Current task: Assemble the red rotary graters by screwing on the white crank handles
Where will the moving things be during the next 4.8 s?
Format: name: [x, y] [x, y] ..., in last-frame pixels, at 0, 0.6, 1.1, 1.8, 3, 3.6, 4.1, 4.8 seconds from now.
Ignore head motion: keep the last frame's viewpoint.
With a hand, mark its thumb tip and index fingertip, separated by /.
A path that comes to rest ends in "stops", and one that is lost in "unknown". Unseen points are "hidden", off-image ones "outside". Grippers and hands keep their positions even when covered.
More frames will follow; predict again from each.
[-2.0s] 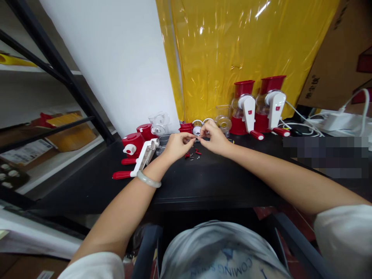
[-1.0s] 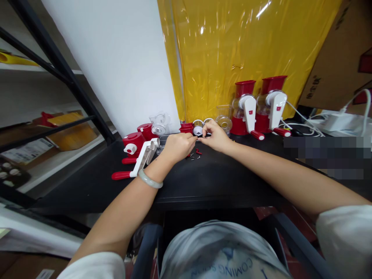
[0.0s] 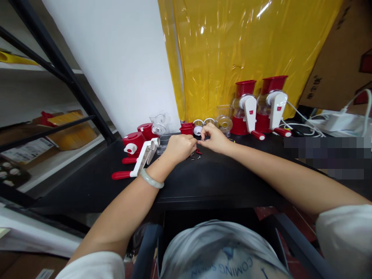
left hand: [195, 144]/[194, 145] [191, 137]/[191, 136] [193, 137]/[194, 137] [195, 139]/[195, 138] [196, 137]/[198, 133] [194, 133]/[196, 131] stops
right hand: [199, 143]/[204, 140] [200, 139]/[204, 138] [200, 138]/[204, 138] [201, 137]/[204, 136] [200, 138]/[208, 145] [200, 149]/[214, 154] stops

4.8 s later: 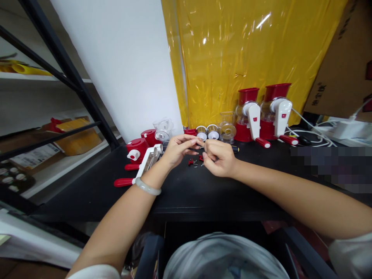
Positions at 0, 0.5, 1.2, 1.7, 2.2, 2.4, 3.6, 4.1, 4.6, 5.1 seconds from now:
white crank handle with red grip: [142, 166] [142, 166] [142, 166] [145, 161] [144, 141] [146, 143] [146, 151] [146, 152] [143, 153] [141, 154]
left hand: [197, 142]/[198, 140] [198, 140]/[198, 138] [170, 133]/[167, 141] [147, 171]/[142, 172] [148, 151]/[143, 152] [149, 152]/[143, 154] [150, 154]/[139, 143] [149, 153]/[140, 147] [169, 136]/[162, 145] [183, 136]/[180, 144]
right hand: [205, 156]/[218, 162] [205, 145]/[220, 151] [205, 135]/[218, 140] [199, 151]/[201, 153] [199, 153]/[200, 154] [199, 154]/[200, 155] [198, 157]/[199, 158] [198, 157]/[199, 158] [220, 122]/[228, 106] [221, 124]/[236, 110]

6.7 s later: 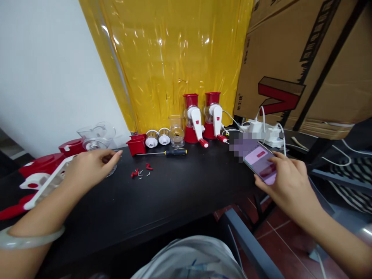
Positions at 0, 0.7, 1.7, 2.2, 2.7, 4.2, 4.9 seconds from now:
smartphone: [259, 161] [234, 162] [224, 160] [223, 159] [224, 159] hidden [249, 156]
right hand: [256, 173]/[264, 158] [234, 178]/[243, 167] [230, 180]/[221, 167] [230, 180]/[221, 164] [230, 180]/[223, 160] [224, 156]/[228, 147] [169, 151]/[169, 147]

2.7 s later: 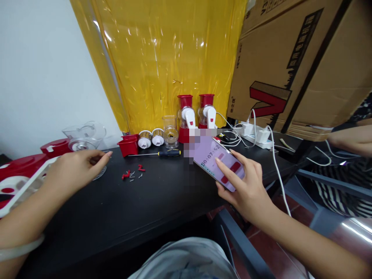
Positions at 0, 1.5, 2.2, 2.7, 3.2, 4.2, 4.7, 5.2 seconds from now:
smartphone: [216, 160] hidden [240, 157] stops
left hand: [108, 155]/[102, 160] [114, 153]/[110, 149] [141, 146]/[133, 136] [183, 136]/[162, 118] [184, 137]/[161, 122] [139, 155]/[133, 139] [116, 162]/[110, 153] [117, 161]/[111, 153]
right hand: [222, 181]/[216, 161] [217, 157]/[220, 149] [162, 152]/[163, 149] [161, 156]/[159, 148] [161, 156]/[159, 145] [242, 147]/[233, 149] [250, 153]/[244, 154] [246, 153]/[239, 150]

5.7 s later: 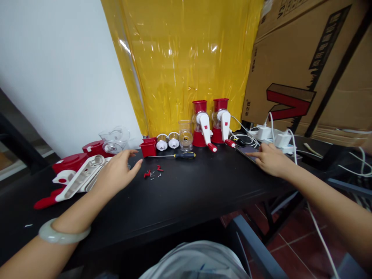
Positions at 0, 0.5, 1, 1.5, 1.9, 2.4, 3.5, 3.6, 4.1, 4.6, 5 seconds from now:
right hand: [254, 157]/[247, 153] [267, 157]/[260, 155] [265, 158]/[258, 155] [266, 158]/[260, 158] [261, 157]/[255, 154] [263, 153]/[256, 147] [274, 158]/[265, 155] [274, 158]/[265, 156] [275, 158]/[265, 156] [273, 158]/[262, 156] [271, 157]/[262, 155]

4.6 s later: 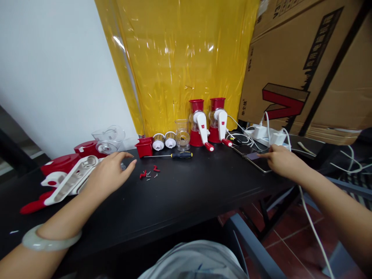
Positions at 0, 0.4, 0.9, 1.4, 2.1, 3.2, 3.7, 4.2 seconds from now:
left hand: [135, 161]/[131, 158] [135, 161]/[131, 158] [134, 161]/[131, 159] [134, 161]/[130, 159] [140, 156]/[136, 153] [192, 133]/[180, 125] [189, 130]/[181, 126] unknown
right hand: [269, 157]/[258, 155] [266, 156]/[258, 154] [250, 154]/[242, 152] [251, 154]/[242, 153] [183, 156]/[180, 156] [176, 158]/[176, 154] stops

